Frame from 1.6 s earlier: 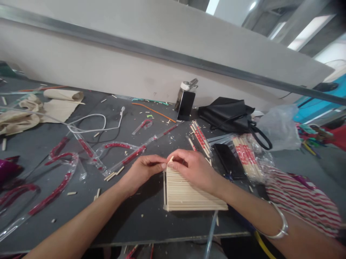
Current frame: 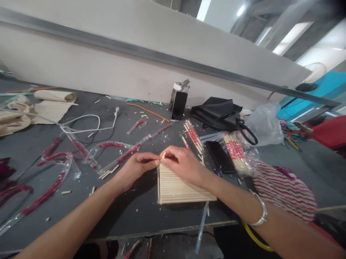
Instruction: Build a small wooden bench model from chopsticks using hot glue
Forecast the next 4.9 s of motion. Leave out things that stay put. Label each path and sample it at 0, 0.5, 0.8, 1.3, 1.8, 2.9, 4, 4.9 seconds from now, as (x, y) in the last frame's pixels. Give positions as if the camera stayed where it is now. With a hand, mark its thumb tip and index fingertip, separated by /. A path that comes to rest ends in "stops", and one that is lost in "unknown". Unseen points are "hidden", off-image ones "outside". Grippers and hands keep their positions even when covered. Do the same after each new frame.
wooden chopstick bench model: (185, 184) (184, 183) (185, 184) (185, 183) (186, 183) (186, 181) (168, 180) (175, 180)
left hand: (162, 162)/(164, 160) (161, 163)/(165, 160) (162, 162)/(165, 160) (162, 162)/(164, 160) (162, 163)/(165, 160) (156, 155)/(160, 152) unknown
right hand: (163, 160)/(161, 161) (166, 160)/(160, 154) (164, 161)/(158, 156) (161, 161)/(159, 161) (163, 159)/(159, 162) (230, 155)/(224, 149) (205, 184)/(197, 170) (222, 151)/(216, 147)

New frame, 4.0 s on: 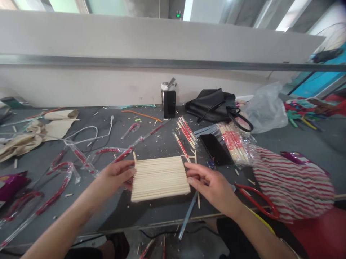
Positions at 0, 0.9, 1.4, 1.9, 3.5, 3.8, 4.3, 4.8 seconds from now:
wooden chopstick bench model: (160, 178) (170, 178) stops
right hand: (188, 178)/(182, 165) (202, 143)/(199, 140) unknown

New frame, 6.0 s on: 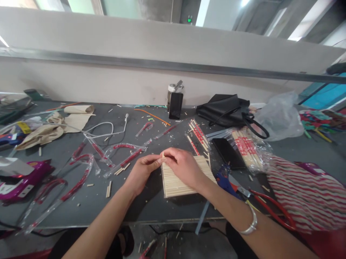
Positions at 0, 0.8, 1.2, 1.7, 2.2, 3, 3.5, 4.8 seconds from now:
short wooden chopstick piece: (109, 189) (109, 189) (109, 189) (109, 189) (109, 190) (109, 190) (239, 201) (210, 151)
left hand: (165, 161)/(166, 157) (164, 160)/(166, 156) (165, 161)/(166, 156) (164, 162)/(165, 157) (156, 155)/(158, 152) (112, 196)/(107, 203) (252, 209)/(236, 209) (199, 149)/(205, 152)
right hand: (164, 158)/(161, 159) (177, 156)/(172, 152) (163, 157)/(158, 153) (165, 158)/(161, 159) (174, 159)/(171, 149) (223, 217)/(215, 213) (245, 207)/(227, 196) (211, 151)/(207, 150)

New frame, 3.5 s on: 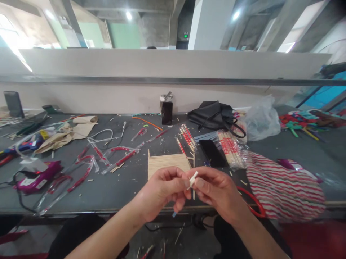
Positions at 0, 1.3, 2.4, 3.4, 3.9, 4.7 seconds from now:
short wooden chopstick piece: (192, 180) (189, 148) (187, 149) stops
left hand: (193, 181)/(188, 184) (181, 148)/(186, 151) (181, 149)/(187, 151) (181, 149)/(187, 151) (181, 151)/(186, 152) (182, 153)/(187, 154)
right hand: (193, 182)/(185, 177) (190, 150)/(187, 149) (188, 151)/(185, 151) stops

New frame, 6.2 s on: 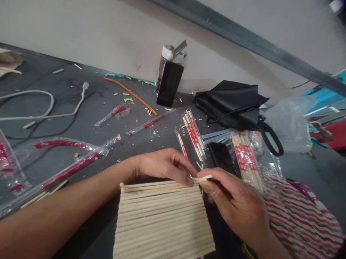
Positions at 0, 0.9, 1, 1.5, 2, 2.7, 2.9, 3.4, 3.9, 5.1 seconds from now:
wooden chopstick bench model: (162, 221) (165, 217) (165, 217) (161, 206) (169, 199) (164, 205) (166, 200) (169, 209) (168, 205) (171, 209)
short wooden chopstick piece: (202, 178) (203, 175) (203, 175) (185, 156) (145, 149) (109, 208) (109, 222) outside (112, 255) (115, 256)
left hand: (197, 186)/(203, 186) (197, 179)/(204, 178) (198, 179)/(204, 178) (180, 160)/(184, 158) (146, 159)/(145, 153) (109, 221)/(109, 217) (109, 236)/(109, 227) outside/(122, 252) outside/(122, 254) outside/(120, 258)
right hand: (204, 180)/(197, 180) (209, 178)/(203, 171) (208, 177)/(203, 173) (215, 180)/(211, 172) (227, 221)/(221, 205) (213, 216)/(207, 203) (215, 211)/(205, 201) (253, 236)/(240, 211) outside/(230, 251) unknown

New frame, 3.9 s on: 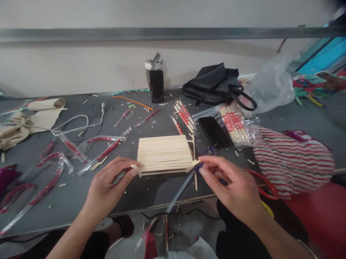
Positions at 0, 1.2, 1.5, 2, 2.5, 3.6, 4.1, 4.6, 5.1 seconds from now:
left hand: (136, 171)/(140, 168) (138, 172)/(140, 170) (138, 180)/(140, 168) (138, 177)/(140, 169) stops
right hand: (203, 169)/(199, 162) (199, 186)/(195, 168) (144, 183)/(143, 166) (129, 172)/(128, 168) (134, 168)/(133, 171) (132, 168)/(132, 174) (131, 169)/(131, 174) (131, 173)/(130, 170) (139, 175)/(133, 166)

